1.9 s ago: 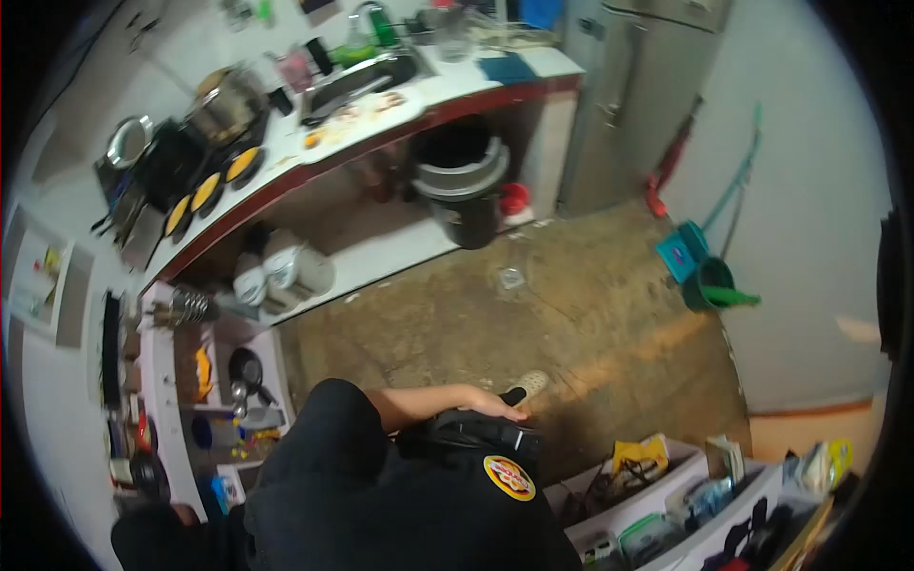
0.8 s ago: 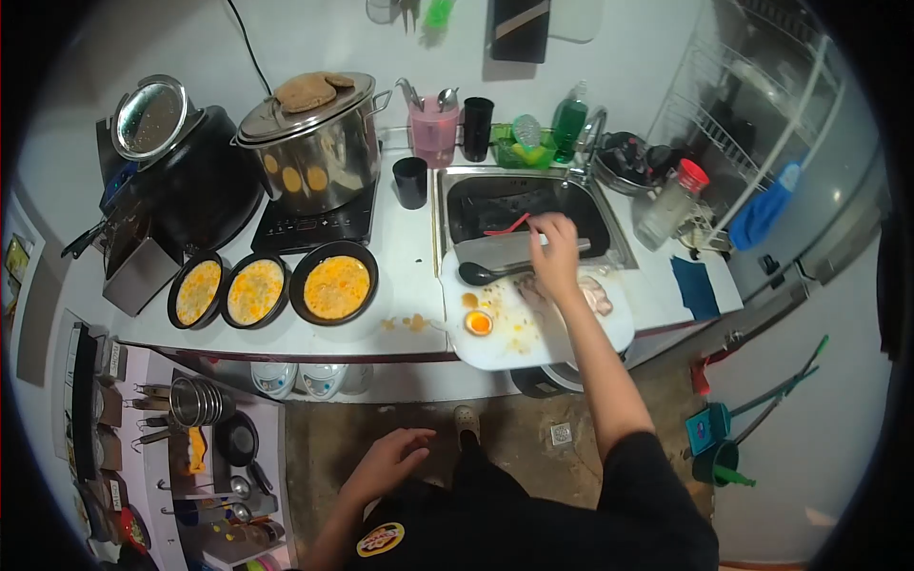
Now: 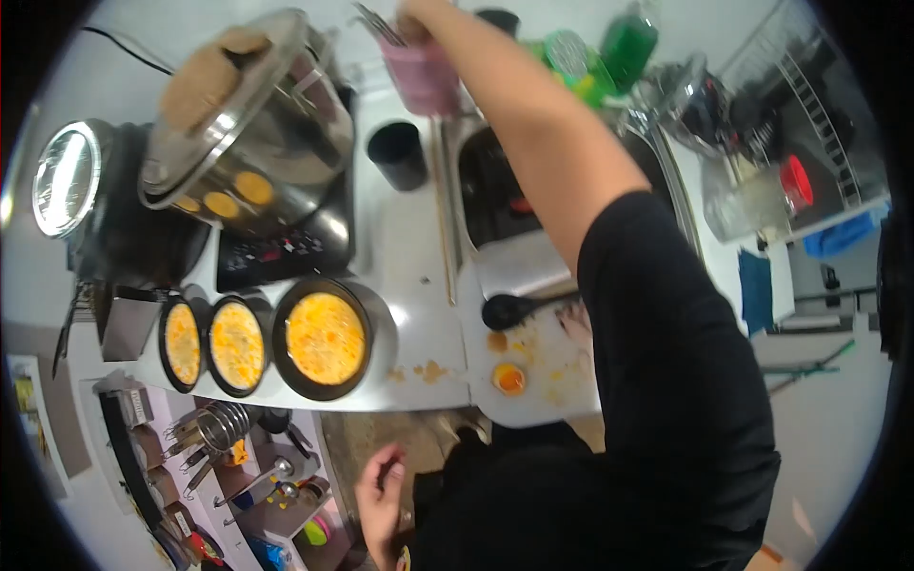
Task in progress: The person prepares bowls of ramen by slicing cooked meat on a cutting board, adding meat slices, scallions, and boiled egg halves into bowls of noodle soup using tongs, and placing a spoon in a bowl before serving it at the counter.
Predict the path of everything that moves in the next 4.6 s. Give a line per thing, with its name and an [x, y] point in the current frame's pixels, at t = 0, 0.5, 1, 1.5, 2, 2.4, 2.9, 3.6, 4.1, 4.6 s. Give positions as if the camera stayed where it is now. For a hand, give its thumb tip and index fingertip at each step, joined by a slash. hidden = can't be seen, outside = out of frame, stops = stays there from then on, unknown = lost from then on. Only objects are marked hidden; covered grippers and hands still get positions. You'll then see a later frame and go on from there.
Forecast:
large metal tongs: [378, 26] [430, 98] [516, 244] [593, 416] [611, 367] [618, 307] [577, 359] [612, 374] [639, 372] [627, 352]
cooked meat slice: hidden hidden hidden hidden hidden [650, 317] [615, 341] [615, 341] [615, 341] hidden

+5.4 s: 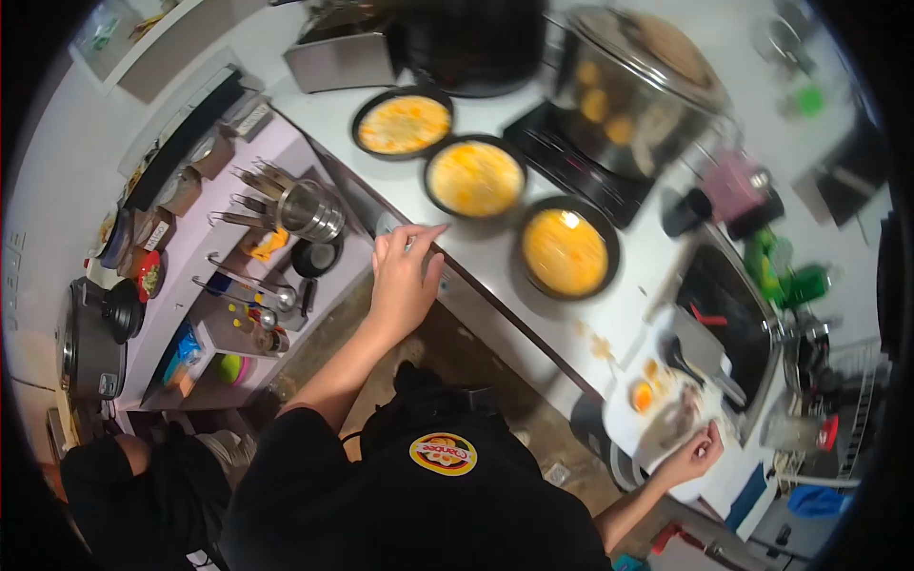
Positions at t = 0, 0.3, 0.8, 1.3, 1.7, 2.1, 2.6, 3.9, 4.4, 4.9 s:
small thin metal tongs: hidden hidden [175, 109] [187, 118] [362, 121] [458, 160] [463, 174] [482, 157] [437, 171] [457, 163]
left hand: [442, 262]/[448, 231] [293, 168]/[295, 149] [174, 116]/[174, 112] [181, 128]/[183, 127] [321, 120]/[331, 117] [443, 153]/[448, 154] [450, 179]/[444, 172] [466, 151]/[457, 143] [415, 170]/[419, 157] [451, 162]/[444, 156]
right hand: [706, 434]/[713, 425] [626, 294]/[642, 285] [523, 186]/[542, 170] [448, 273]/[461, 250] [572, 378]/[590, 367] [595, 404]/[609, 392] [587, 381]/[597, 368] [570, 381]/[579, 369] [542, 356]/[551, 342] [543, 383]/[551, 371]

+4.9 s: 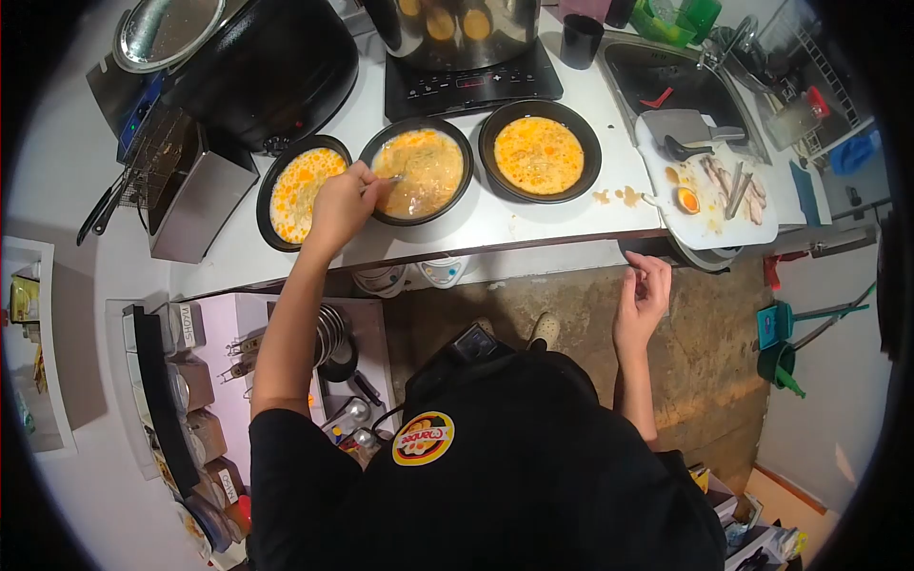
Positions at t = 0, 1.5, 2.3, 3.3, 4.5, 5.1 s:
small thin metal tongs: [388, 178] [381, 186] [330, 108] [385, 199] outside outside
bunch of ramen noodles: [416, 177] [414, 181] [378, 109] [414, 191] hidden [414, 172]
left hand: [384, 182]/[371, 185] [362, 190]/[344, 181] [298, 124]/[281, 152] [385, 205]/[364, 200] outside outside
right hand: [630, 269]/[628, 256] [638, 257]/[636, 243] [632, 262]/[631, 248] [628, 258]/[627, 244] outside outside

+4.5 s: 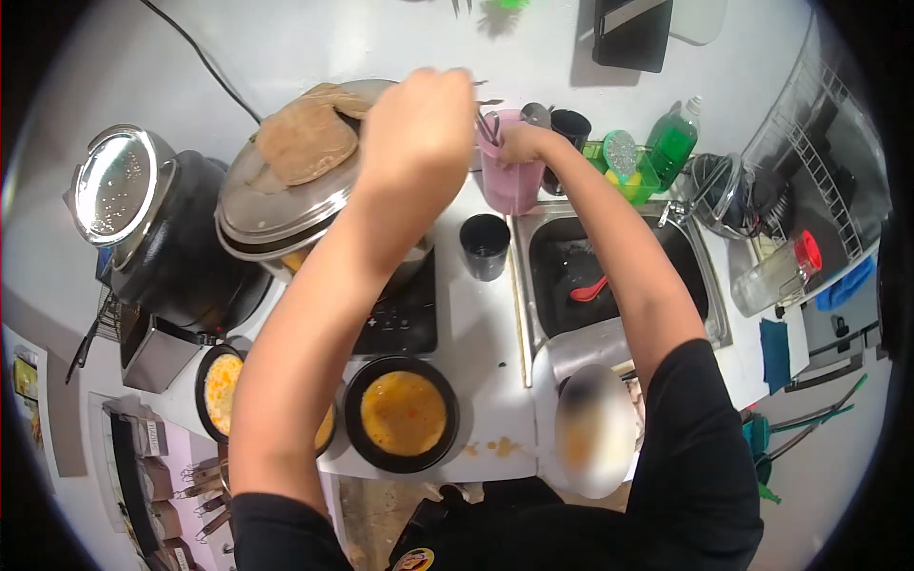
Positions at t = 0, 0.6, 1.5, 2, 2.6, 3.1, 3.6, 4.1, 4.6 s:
small thin metal tongs: [483, 94] [524, 165] [207, 398] [214, 416] [153, 398] [175, 389] [203, 427] [210, 385] [216, 408]
bunch of ramen noodles: [223, 393] [223, 393] [235, 392] [233, 400] [184, 401] [202, 394] [226, 402] [237, 384] [238, 390]
left hand: [473, 109]/[464, 90] [505, 177]/[546, 190] [197, 405]/[199, 400] [202, 419]/[207, 414] [144, 404]/[142, 404] [161, 388]/[160, 386] [195, 433]/[191, 428] [205, 389]/[203, 382] [211, 409]/[206, 413]
right hand: [497, 170]/[507, 163] [512, 234]/[513, 227] [280, 525]/[265, 513] [325, 547]/[318, 538] [334, 540]/[326, 534] [349, 543]/[340, 536] [336, 533]/[328, 527] stops

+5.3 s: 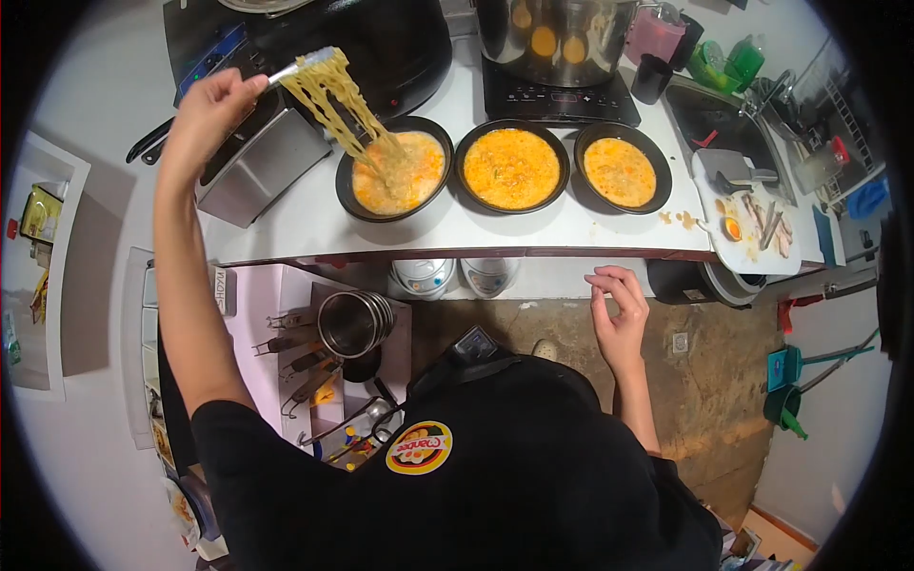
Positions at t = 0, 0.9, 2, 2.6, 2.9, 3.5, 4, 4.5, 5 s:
small thin metal tongs: [297, 67] [373, 198] [383, 173] [298, 65] [335, 96] [362, 106] [489, 157] [509, 141] [473, 19]
bunch of ramen noodles: [511, 168] [511, 168] [511, 168] [511, 168] [511, 168] [511, 168] [511, 168] [521, 162] [519, 85]
bunch of ramen noodles: [347, 114] [397, 178] [402, 175] [351, 109] [365, 132] [392, 167] stops
left hand: [265, 79]/[232, 111] [362, 200]/[343, 203] [365, 177]/[345, 198] [261, 74]/[233, 111] [310, 94]/[276, 112] [341, 97]/[318, 99] [478, 147]/[467, 152] [485, 139]/[467, 142] [436, 4]/[404, 24]
right hand: [598, 290]/[591, 279] [558, 302]/[552, 291] [551, 308]/[544, 298] [553, 138]/[567, 109] [516, 108]/[542, 92] [513, 111]/[537, 99] [640, 171]/[651, 151] [730, 308]/[731, 295] [771, 301]/[775, 288]

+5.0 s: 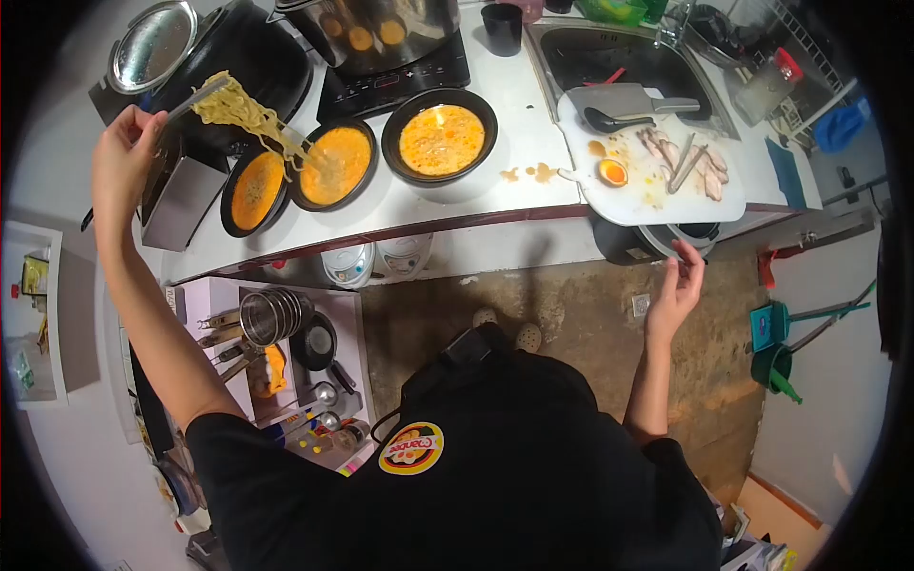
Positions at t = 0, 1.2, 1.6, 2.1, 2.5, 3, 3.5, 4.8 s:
large metal tongs: [685, 164] [685, 164] [710, 155] [732, 176] [724, 184] [732, 191] [732, 212] [727, 213]
small thin metal tongs: [194, 100] [295, 165] [653, 156] [687, 143] [682, 152] [684, 149] [700, 161] [714, 162]
bunch of ramen noodles: [254, 118] [336, 161] stops
cooked meat slice: hidden hidden hidden [753, 137] [753, 137] [753, 137] [744, 159] [716, 180]
left hand: [162, 113]/[148, 140] [263, 188]/[272, 197] [631, 152]/[620, 163] [675, 136]/[664, 141] [672, 147]/[663, 151] [670, 138]/[662, 143] [687, 144]/[680, 140] [708, 141]/[700, 139]
right hand: [672, 258]/[679, 241] [678, 202]/[689, 196] [708, 178]/[722, 162] [753, 195]/[745, 187] [748, 206]/[742, 188] [754, 210]/[748, 198] [756, 228]/[749, 212] [754, 230]/[746, 215]

